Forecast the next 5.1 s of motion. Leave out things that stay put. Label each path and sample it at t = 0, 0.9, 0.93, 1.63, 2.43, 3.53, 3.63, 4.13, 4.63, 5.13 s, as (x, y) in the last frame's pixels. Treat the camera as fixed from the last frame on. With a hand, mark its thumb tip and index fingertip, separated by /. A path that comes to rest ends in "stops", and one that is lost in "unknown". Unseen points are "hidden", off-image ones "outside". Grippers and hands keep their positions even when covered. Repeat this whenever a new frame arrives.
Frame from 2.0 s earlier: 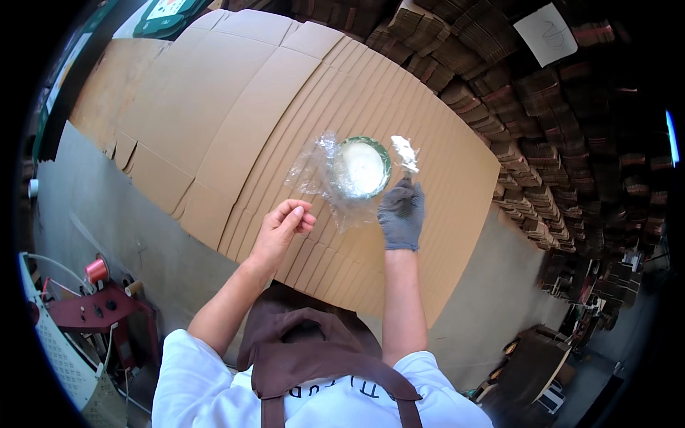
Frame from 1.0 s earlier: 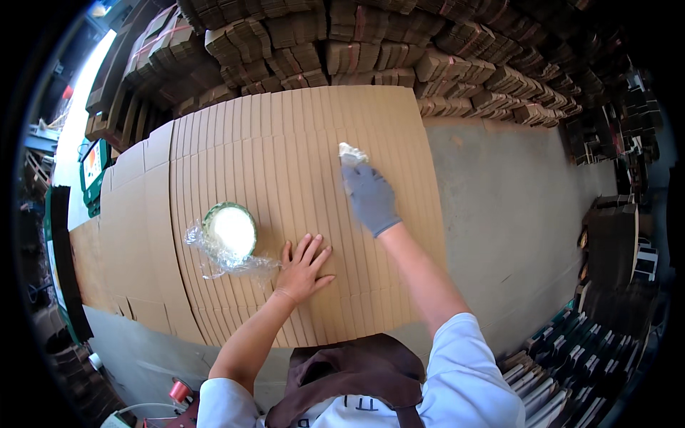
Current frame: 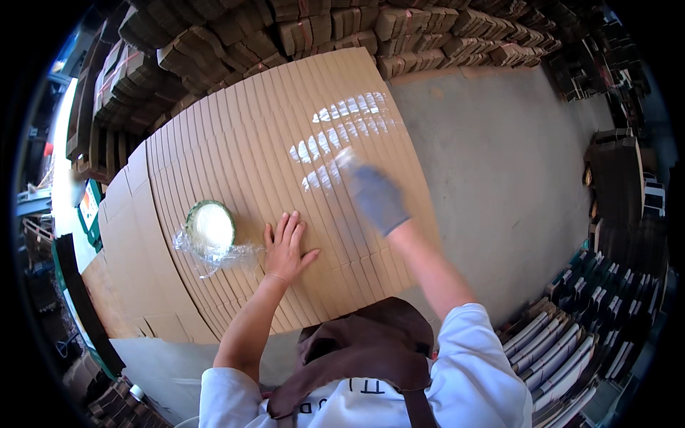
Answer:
glue brush with wooden handle: (350, 169) (434, 173) (442, 179) (429, 229) (445, 203) (342, 144) (299, 148) (411, 98) (419, 120) (397, 97)
left hand: (317, 252)/(303, 223) (309, 243)/(302, 219) (310, 242)/(302, 219) (306, 242)/(300, 219) (298, 242)/(290, 217) (298, 249)/(288, 223) (299, 250)/(290, 224) unknown
right hand: (365, 179)/(364, 175) (424, 175)/(422, 177) (439, 176)/(437, 178) (423, 238)/(417, 232) (438, 206)/(437, 200) (342, 153)/(338, 149) (307, 159)/(302, 156) (408, 94)/(411, 95) (417, 116)/(421, 117) (400, 82)/(404, 88)

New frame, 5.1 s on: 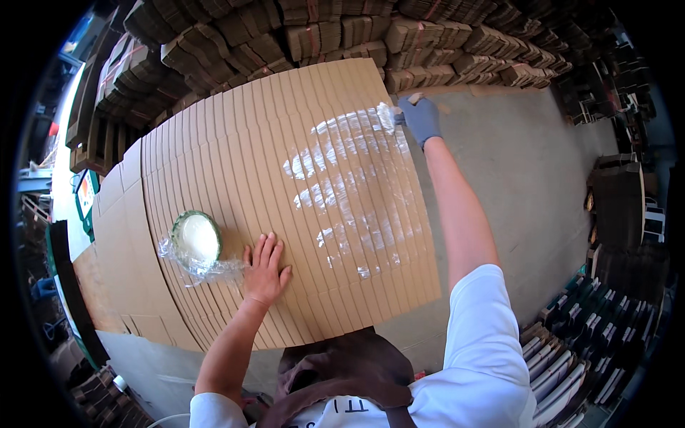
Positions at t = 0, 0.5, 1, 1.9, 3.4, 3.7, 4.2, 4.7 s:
glue brush with wooden handle: (398, 113) (425, 173) (425, 222) (456, 248) (395, 145) (398, 117) (402, 108) (398, 109)
right hand: (402, 98)/(406, 104) (428, 167)/(425, 170) (430, 216)/(430, 215) (452, 261)/(450, 254) (400, 140)/(399, 142) (410, 105)/(408, 110) (414, 97)/(413, 102) (412, 96)/(411, 101)

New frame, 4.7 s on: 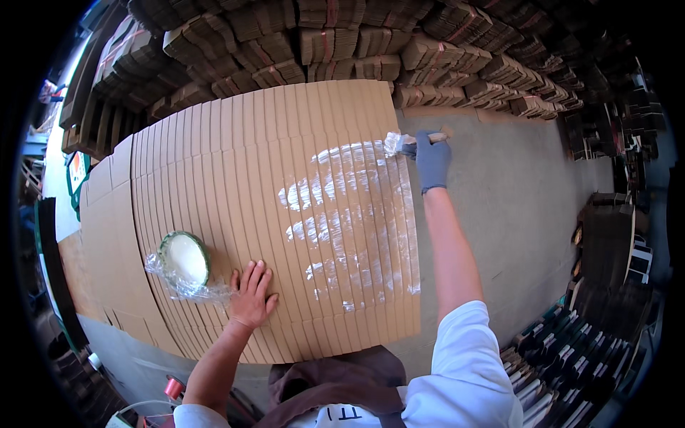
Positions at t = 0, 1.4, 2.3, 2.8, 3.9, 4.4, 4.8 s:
glue brush with wooden handle: (408, 142) (372, 150) (377, 148) (359, 181) (416, 170) (423, 207) (415, 231)
right hand: (425, 132)/(423, 136) (368, 160)/(367, 151) (370, 155)/(366, 149) (368, 191)/(364, 184) (409, 175)/(407, 175) (420, 215)/(417, 204) (412, 242)/(412, 232)

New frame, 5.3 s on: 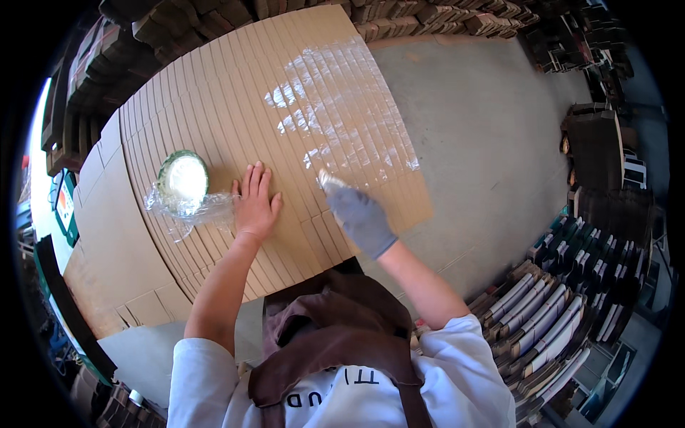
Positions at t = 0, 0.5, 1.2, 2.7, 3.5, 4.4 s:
glue brush with wooden handle: (332, 189) (389, 177) (423, 168) (324, 187) (338, 103) (327, 112)
right hand: (355, 192)/(350, 184) (391, 201)/(383, 185) (420, 186)/(415, 177) (334, 201)/(322, 195) (332, 114)/(328, 106) (338, 119)/(332, 112)

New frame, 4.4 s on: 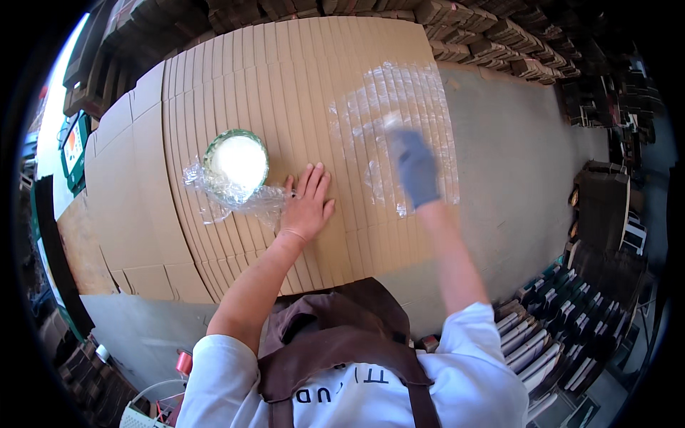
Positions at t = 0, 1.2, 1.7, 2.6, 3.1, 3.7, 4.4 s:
glue brush with wooden handle: (397, 131) (404, 219) (394, 224) (382, 218) (369, 189) (414, 88) (252, 168)
right hand: (406, 142)/(402, 132) (414, 230)/(408, 222) (412, 233)/(406, 223) (398, 229)/(396, 219) (393, 193)/(391, 186) (406, 97)/(401, 92) (265, 177)/(251, 168)

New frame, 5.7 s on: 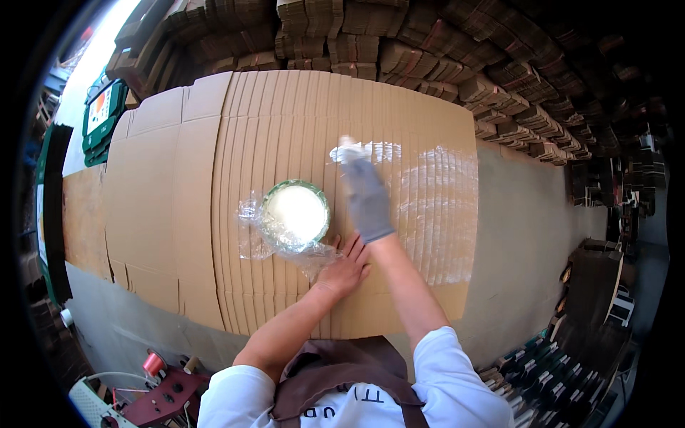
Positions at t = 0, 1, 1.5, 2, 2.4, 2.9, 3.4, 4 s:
glue brush with wooden handle: (350, 160) (343, 200) (395, 222) (387, 238) (392, 239) (391, 246) (366, 228) (375, 189)
green glue bowl with plastic wrap: (295, 214) (295, 214) (295, 214) (298, 213) (271, 199) (238, 182) stops
left hand: (368, 268)/(369, 244) (327, 295)/(328, 270) (284, 258)/(277, 240) (289, 234)/(281, 210) (258, 222)/(252, 195) (226, 202)/(226, 187) (289, 259)/(290, 248) (292, 257)/(294, 240)
right hand: (356, 184)/(348, 164) (352, 217)/(344, 201) (393, 242)/(392, 230) (386, 255)/(386, 244) (391, 257)/(390, 246) (391, 264)/(390, 253) (366, 251)/(364, 237) (379, 208)/(375, 193)

